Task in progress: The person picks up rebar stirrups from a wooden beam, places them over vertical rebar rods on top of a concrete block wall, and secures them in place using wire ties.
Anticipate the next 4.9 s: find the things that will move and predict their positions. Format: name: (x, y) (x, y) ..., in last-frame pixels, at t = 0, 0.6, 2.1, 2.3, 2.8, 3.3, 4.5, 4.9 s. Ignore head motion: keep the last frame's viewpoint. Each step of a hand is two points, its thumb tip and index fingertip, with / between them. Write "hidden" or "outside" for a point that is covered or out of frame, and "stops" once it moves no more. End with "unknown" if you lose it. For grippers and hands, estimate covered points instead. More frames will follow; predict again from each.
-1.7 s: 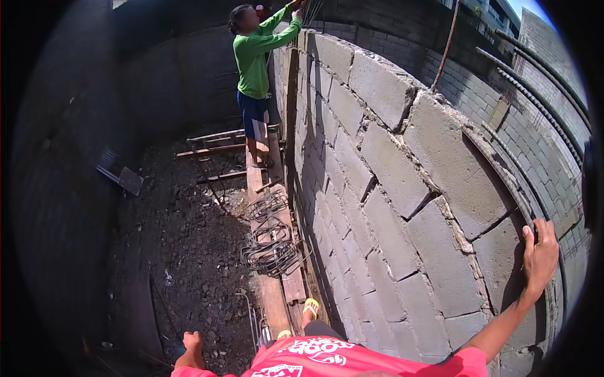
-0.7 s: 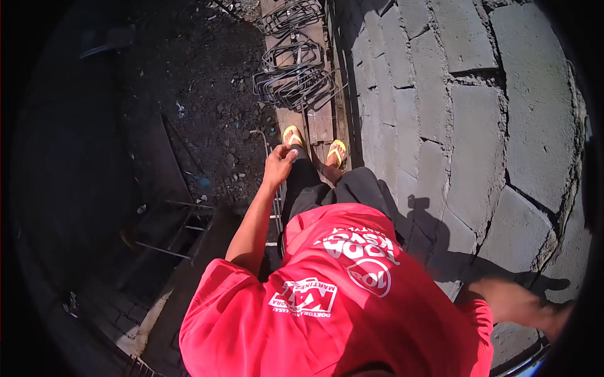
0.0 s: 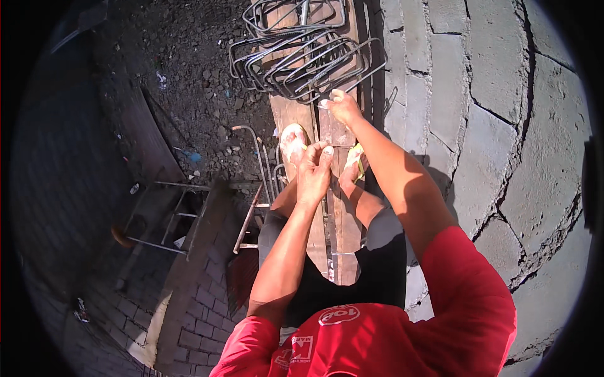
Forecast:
bundle of rebar stirrups: (357, 68) (365, 89) (275, 132) (273, 132) (284, 123) (282, 136) (282, 130) (287, 129)
rectangular rebar stirrup: hidden (310, 70) (307, 123) (308, 124) hidden hidden hidden hidden
rectangular rebar stirrup: hidden hidden (325, 79) (325, 79) (325, 79) (334, 78) (328, 142) (341, 135)
left hand: (326, 148)/(325, 146) (341, 134)/(332, 126) (266, 134)/(280, 138) (260, 136)/(273, 140) (283, 132)/(292, 131) (288, 140)/(289, 134) (289, 138)/(289, 132) (296, 141)/(297, 146)
right hand: (318, 103)/(327, 93) (380, 103)/(372, 109) (322, 122)/(325, 116) (318, 126)/(320, 121) (297, 146)/(296, 132) (360, 68)/(377, 56) (325, 151)/(329, 152) (350, 136)/(356, 133)

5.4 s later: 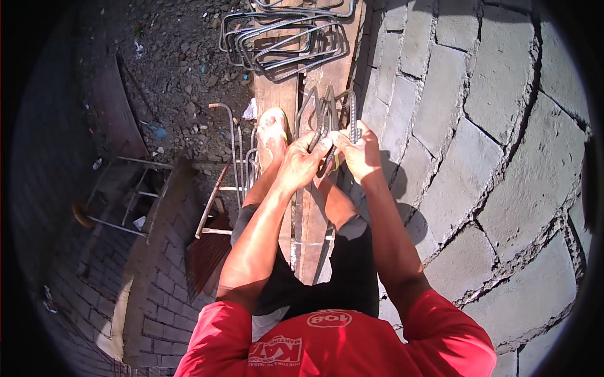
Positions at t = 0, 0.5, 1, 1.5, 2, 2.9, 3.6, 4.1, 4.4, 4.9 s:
bundle of rebar stirrups: (316, 123) (296, 119) (291, 121) (284, 127) (257, 126) (261, 120) (303, 122) (228, 113) (229, 120) (288, 148)
rectangular rebar stirrup: (345, 121) (354, 128) (342, 132) (305, 123) hidden hidden hidden hidden hidden hidden
rectangular rebar stirrup: (300, 51) (300, 51) (300, 51) (300, 51) (298, 52) (336, 105) hidden hidden hidden hidden
left hand: (329, 143)/(329, 144) (309, 132)/(309, 128) (295, 132)/(299, 126) (290, 137)/(299, 132) (268, 141)/(269, 135) (269, 137)/(273, 128) (310, 133)/(312, 122) (230, 130)/(231, 125) (228, 127)/(228, 125) (298, 163)/(296, 154)
right hand: (333, 135)/(338, 132) (350, 148)/(356, 140) (344, 161)/(338, 156) (306, 153)/(299, 144) (330, 43)/(350, 33) (344, 136)/(338, 125) (341, 135)/(333, 125) (237, 58)/(250, 46) (244, 71)/(247, 70) (320, 162)/(321, 151)

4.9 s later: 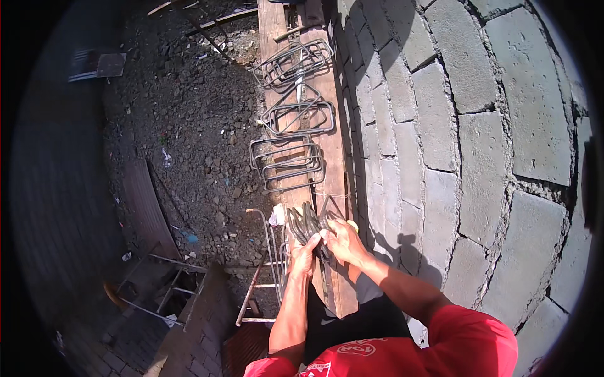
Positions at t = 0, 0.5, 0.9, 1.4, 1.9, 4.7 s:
bundle of rebar stirrups: (310, 226) (361, 263) (390, 263) (400, 279) (379, 282) (404, 166)
left hand: (318, 235)/(315, 230) (376, 276)/(374, 262) (398, 279)/(402, 253) (407, 292)/(412, 267) (390, 296)/(389, 274) (407, 200)/(419, 143)
right hand: (330, 230)/(329, 224) (383, 270)/(376, 266) (390, 279)/(398, 275) (399, 292)/(400, 288) unknown

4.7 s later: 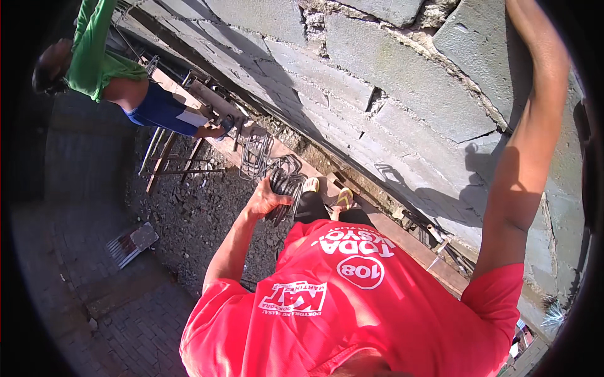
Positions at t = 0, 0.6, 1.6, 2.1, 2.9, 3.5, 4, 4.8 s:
bundle of rebar stirrups: (283, 191) (320, 151) (284, 45) hidden hidden hidden hidden hidden
left hand: (291, 200)/(287, 176) (313, 182)/(327, 152) (148, 107)/(198, 5) unknown

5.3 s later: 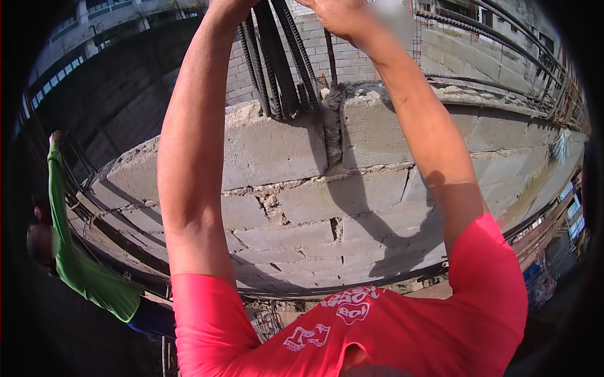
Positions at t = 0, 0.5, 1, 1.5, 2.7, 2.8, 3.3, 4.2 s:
bundle of rebar stirrups: (277, 55) (291, 39) (287, 44) (285, 60) (285, 64) (294, 59) (302, 57) (291, 33)
left hand: outside outside outside outside outside outside outside (320, 89)/(307, 73)
right hand: outside outside outside/(282, 2) outside outside/(258, 4) outside (285, 8)/(274, 18) (281, 6)/(272, 17)

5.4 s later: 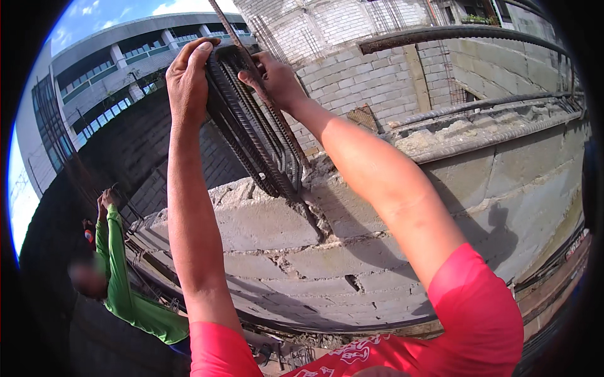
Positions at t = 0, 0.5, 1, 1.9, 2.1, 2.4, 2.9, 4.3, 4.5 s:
bundle of rebar stirrups: (253, 123) (262, 129) (266, 115) (252, 115) (248, 117) (249, 116) (265, 113) (285, 120) (295, 130)
left hand: (203, 43)/(214, 39) (207, 35)/(218, 34) (226, 57)/(223, 39) (199, 87)/(207, 45) (187, 96)/(196, 50) (190, 81)/(195, 48) (200, 69)/(201, 42) (200, 46)/(220, 30) (204, 45)/(224, 29)
right hand: (238, 77)/(252, 64) (241, 60)/(241, 49) (255, 60)/(252, 57) (240, 81)/(241, 81) (239, 80)/(239, 81) (234, 82)/(235, 76) (243, 80)/(246, 77) (266, 58)/(257, 50) (263, 44)/(258, 53)

